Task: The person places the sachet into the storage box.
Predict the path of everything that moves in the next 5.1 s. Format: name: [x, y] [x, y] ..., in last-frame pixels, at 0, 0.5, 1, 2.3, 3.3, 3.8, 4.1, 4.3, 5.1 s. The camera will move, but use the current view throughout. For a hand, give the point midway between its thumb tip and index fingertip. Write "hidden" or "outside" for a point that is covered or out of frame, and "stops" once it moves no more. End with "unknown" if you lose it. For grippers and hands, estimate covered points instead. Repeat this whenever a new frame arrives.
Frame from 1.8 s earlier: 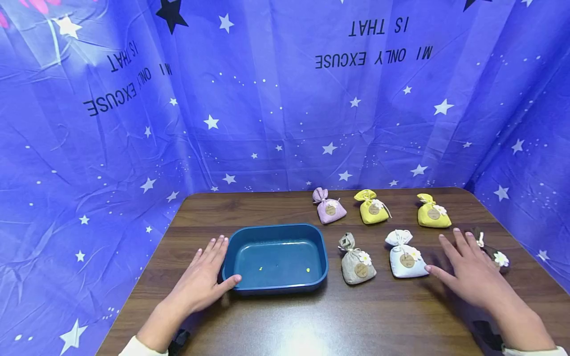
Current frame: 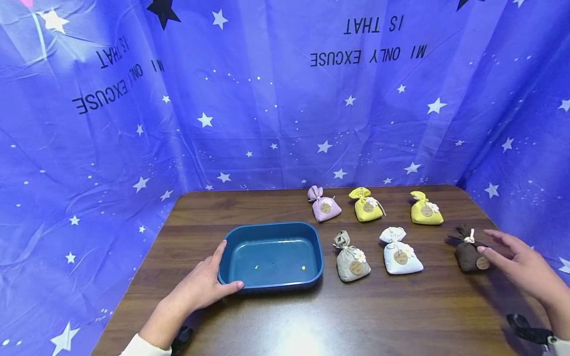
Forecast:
dark brown sachet: [470, 253] [470, 253] [470, 253] [459, 250] [425, 222] [396, 218] [384, 216] [376, 214] [362, 212]
right hand: [485, 242] [495, 244] [487, 247] [473, 249] [438, 225] [408, 220] [395, 215] [388, 213] [372, 210]

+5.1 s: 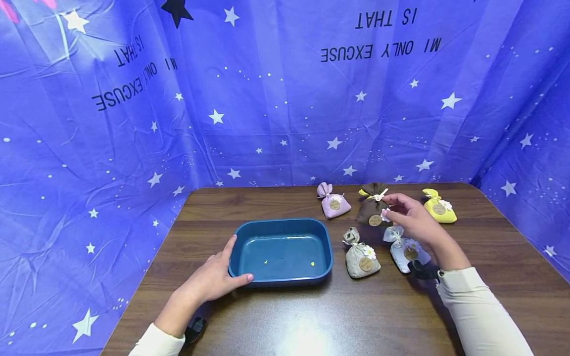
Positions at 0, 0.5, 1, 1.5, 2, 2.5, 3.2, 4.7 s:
dark brown sachet: [372, 209] [355, 211] [334, 215] [320, 213] [306, 217] [291, 215] [277, 217] [255, 240]
right hand: [383, 207] [366, 209] [344, 213] [328, 212] [314, 215] [299, 213] [283, 214] [259, 235]

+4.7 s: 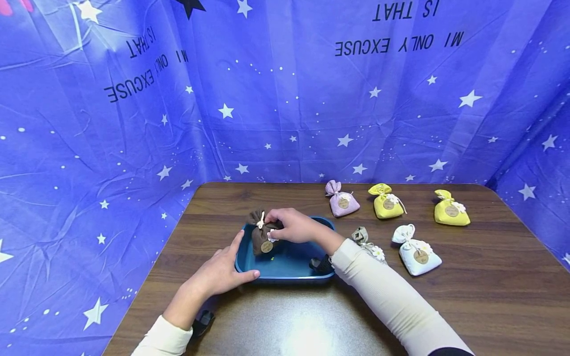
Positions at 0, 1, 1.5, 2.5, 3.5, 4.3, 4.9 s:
right hand: [267, 231] [268, 234] [277, 221] [353, 207] [423, 227] [420, 245] [418, 249]

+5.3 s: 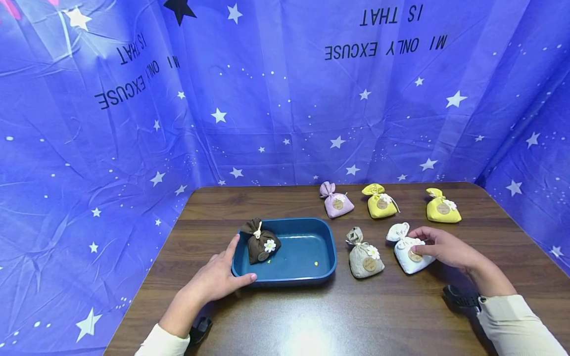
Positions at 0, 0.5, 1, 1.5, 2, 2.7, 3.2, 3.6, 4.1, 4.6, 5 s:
white sachet: [411, 251] [411, 251] [408, 248] [403, 242] [395, 235] [384, 227] [371, 221] [361, 219] [347, 217] [331, 218] [319, 221]
right hand: [411, 245] [411, 244] [410, 241] [406, 236] [399, 229] [388, 222] [375, 215] [364, 213] [352, 212] [335, 212] [323, 215]

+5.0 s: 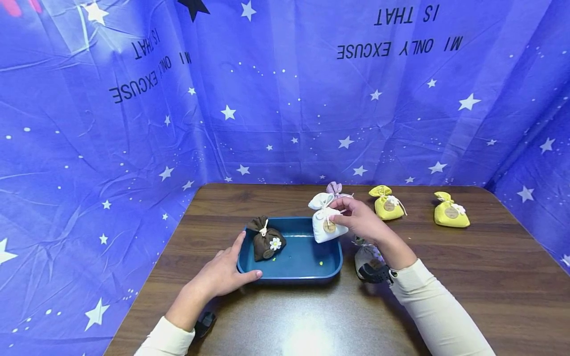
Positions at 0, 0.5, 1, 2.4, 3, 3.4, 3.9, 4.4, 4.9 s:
white sachet: [327, 221] [315, 224] [307, 223] [291, 233] [292, 236] [297, 237] stops
right hand: [331, 215] [318, 218] [309, 217] [291, 227] [293, 228] [302, 223] [331, 221] [358, 224] [373, 230]

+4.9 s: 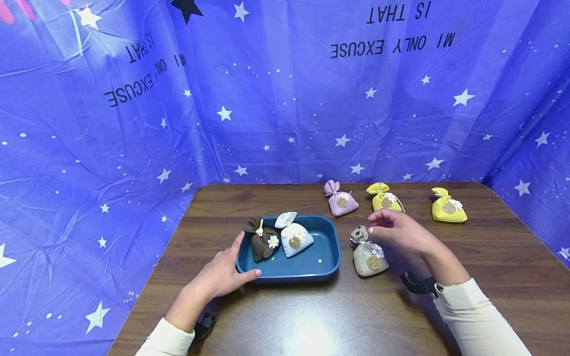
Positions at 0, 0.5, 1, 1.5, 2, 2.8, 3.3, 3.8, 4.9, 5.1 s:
gray-beige sachet: [368, 255] [368, 255] [367, 254] [365, 252] [365, 252] [361, 233] [351, 228] [336, 222] [311, 222] [308, 222]
right hand: [370, 228] [373, 239] [373, 249] [369, 252] [369, 250] [367, 233] [360, 227] [345, 222] [317, 221] [316, 221]

